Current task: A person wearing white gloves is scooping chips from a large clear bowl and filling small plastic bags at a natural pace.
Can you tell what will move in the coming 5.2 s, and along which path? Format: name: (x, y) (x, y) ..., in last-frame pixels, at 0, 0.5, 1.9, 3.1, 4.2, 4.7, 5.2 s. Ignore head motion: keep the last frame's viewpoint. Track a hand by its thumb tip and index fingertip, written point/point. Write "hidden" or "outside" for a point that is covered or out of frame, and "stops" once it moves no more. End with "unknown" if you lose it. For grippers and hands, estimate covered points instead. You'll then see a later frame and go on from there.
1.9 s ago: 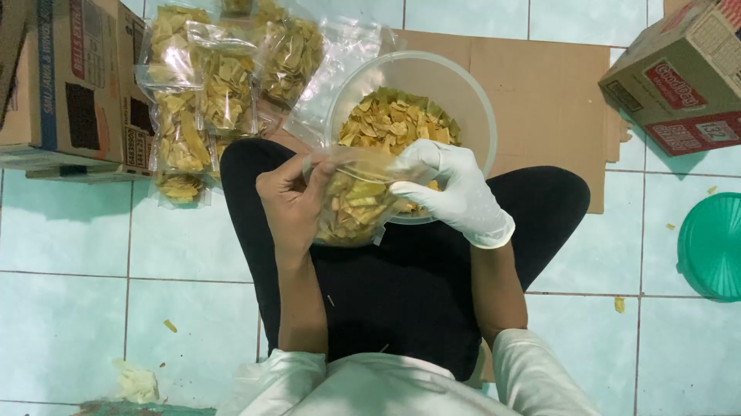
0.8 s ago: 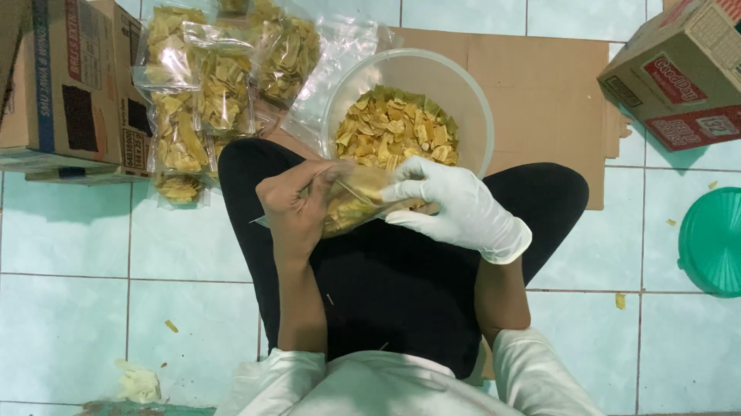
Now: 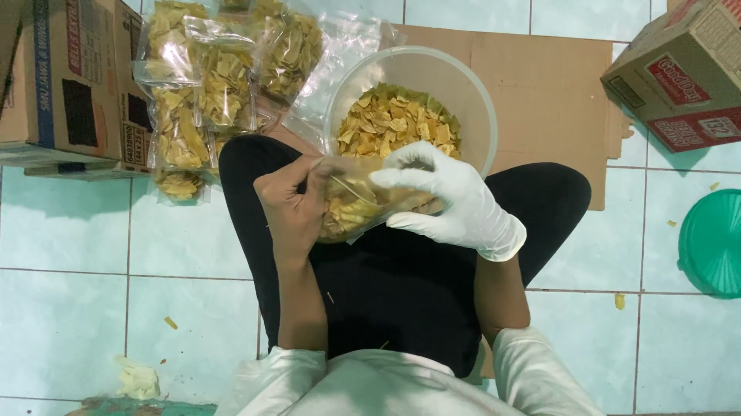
clear plastic bag full of chips: (352, 200) (354, 203) (374, 186) (352, 193) (349, 193) (344, 192) (332, 192)
left hand: (329, 155)/(342, 181) (346, 156)/(353, 180) (358, 130)/(363, 137) (338, 156)/(346, 162) (336, 154)/(343, 164) (330, 154)/(335, 164) (303, 144)/(317, 164)
right hand: (390, 225)/(380, 177) (377, 232)/(365, 196) (396, 170)/(395, 115) (373, 173)/(383, 167) (377, 174)/(386, 171) (378, 176)/(388, 172) (377, 170)/(385, 166)

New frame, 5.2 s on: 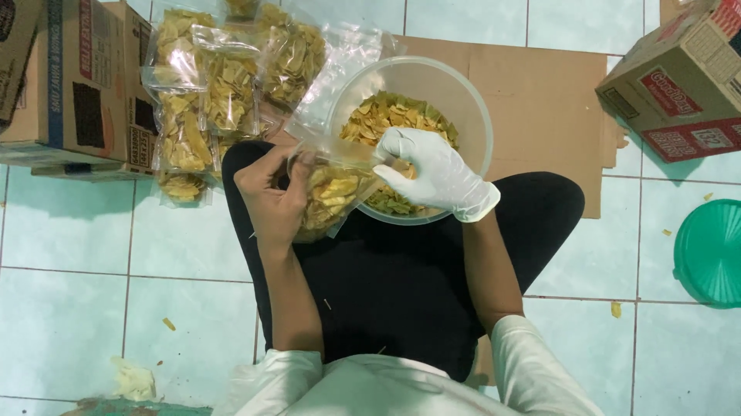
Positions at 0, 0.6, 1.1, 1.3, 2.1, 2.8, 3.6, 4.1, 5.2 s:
clear plastic bag full of chips: (331, 191) (331, 193) (335, 194) (336, 194) (321, 192) (267, 170) (193, 115) (189, 119) (204, 125)
left hand: (304, 143)/(317, 163) (316, 148)/(322, 170) (321, 154)/(323, 171) (317, 153)/(323, 177) (291, 143)/(301, 171) (212, 136)/(231, 144) (205, 143)/(176, 137) (181, 145)/(152, 158) (340, 117)/(323, 108)
right hand: (376, 170)/(384, 166) (366, 171)/(375, 176) (364, 174)/(372, 176) (365, 173)/(373, 175) (368, 168)/(374, 169) (270, 211)/(287, 166) (220, 152)/(230, 116) (225, 166)/(211, 126) (331, 114)/(351, 90)

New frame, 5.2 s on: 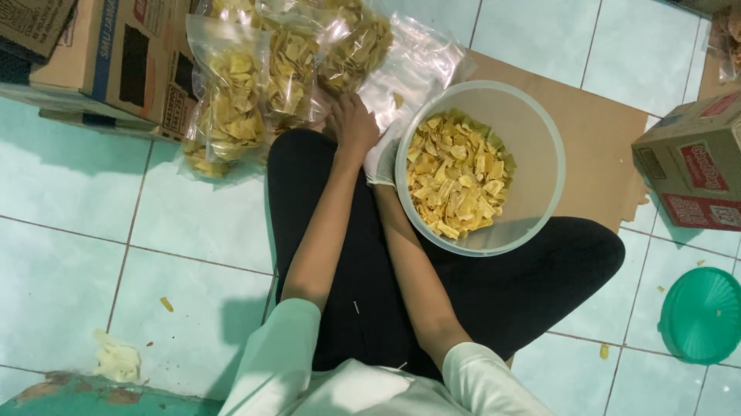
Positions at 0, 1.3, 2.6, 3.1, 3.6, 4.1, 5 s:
clear plastic zip bag: (405, 72) (398, 75) (366, 83) (372, 86) (367, 112) (420, 137) (443, 137)
left hand: (372, 113)/(355, 99) (353, 101)/(350, 110) (318, 90)/(325, 90) (334, 90)/(331, 86) (327, 78)/(323, 70) (398, 149)/(350, 98) (488, 236)/(463, 123)
right hand: (370, 110)/(395, 90) (361, 118)/(384, 91) (340, 148)/(370, 107) (352, 136)/(356, 127) (355, 185)/(360, 164) (489, 165)/(480, 124) (449, 204)/(431, 165)

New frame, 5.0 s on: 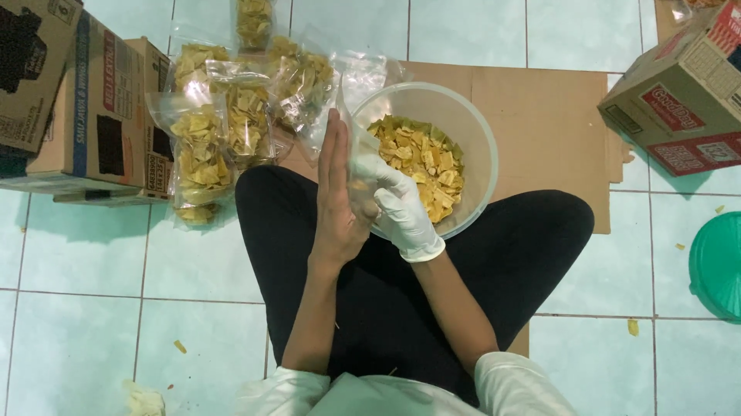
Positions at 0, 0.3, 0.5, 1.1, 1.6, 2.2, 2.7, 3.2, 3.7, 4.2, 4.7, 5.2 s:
clear plastic zip bag: (345, 141) (347, 142) (359, 135) (398, 95) (397, 103) (413, 111) (285, 164) (251, 164) (308, 147) (260, 143) (278, 166) (348, 144)
left hand: (383, 212)/(344, 125) (398, 230)/(344, 127) (408, 232)/(355, 129) (369, 188)/(366, 168) (362, 173)/(357, 206) (399, 189)/(391, 181) (349, 258)/(343, 122) (279, 243)/(284, 131) (399, 229)/(374, 149) (302, 200)/(327, 138) (336, 220)/(299, 134) (358, 214)/(309, 132)
right hand: (380, 197)/(363, 168) (374, 195)/(364, 173) (358, 202)/(357, 174) (398, 175)/(374, 166) (423, 164)/(411, 165) (446, 166)/(429, 161) (369, 208)/(360, 202) (350, 234)/(338, 213) (347, 209)/(325, 181) (341, 223)/(312, 204) (342, 230)/(378, 148) (367, 201)/(398, 150)

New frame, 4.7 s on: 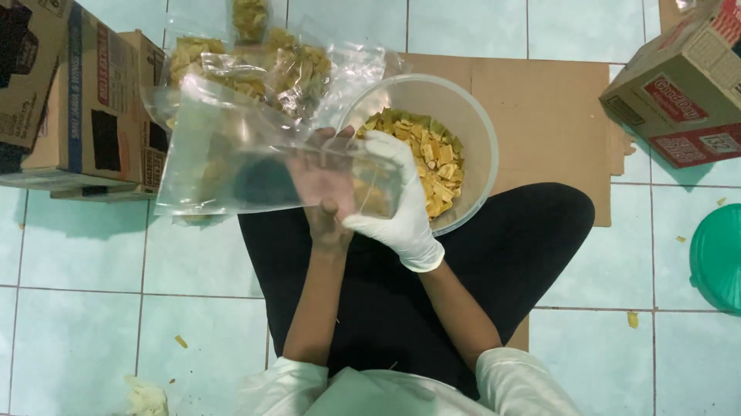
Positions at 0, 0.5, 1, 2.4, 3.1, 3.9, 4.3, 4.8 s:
clear plastic zip bag: (272, 159) (344, 136) (331, 139) (346, 159) stops
left hand: (332, 214)/(294, 127) (356, 208)/(303, 125) (351, 153)/(326, 101) (383, 206)/(330, 121) (383, 197)/(333, 127) (381, 186)/(337, 127) stops
right hand: (339, 224)/(375, 141) (364, 195)/(395, 142) (400, 158)/(422, 114) (403, 143)/(400, 119) (402, 141)/(401, 136) (375, 170)/(369, 149) (397, 144)/(387, 124) (380, 222)/(381, 198)

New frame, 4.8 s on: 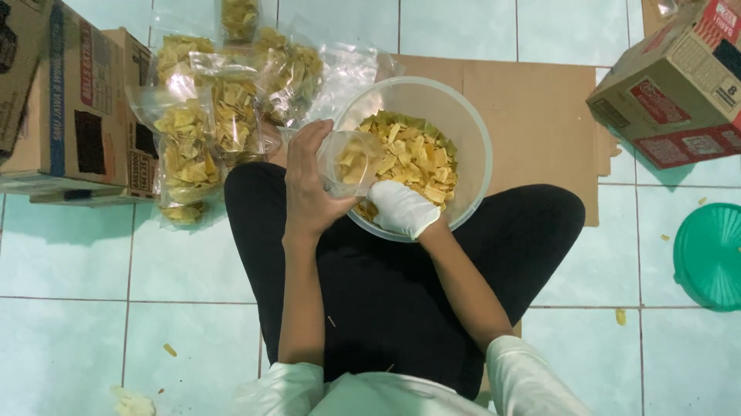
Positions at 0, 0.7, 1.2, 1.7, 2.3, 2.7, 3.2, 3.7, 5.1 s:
right hand: (377, 220)/(377, 197) (391, 142)/(394, 126) (370, 163)/(366, 151) (377, 221)/(366, 190) (386, 188)/(380, 173) (383, 160)/(386, 153) (409, 129)/(417, 116) (414, 130)/(424, 118) (396, 175)/(396, 171)

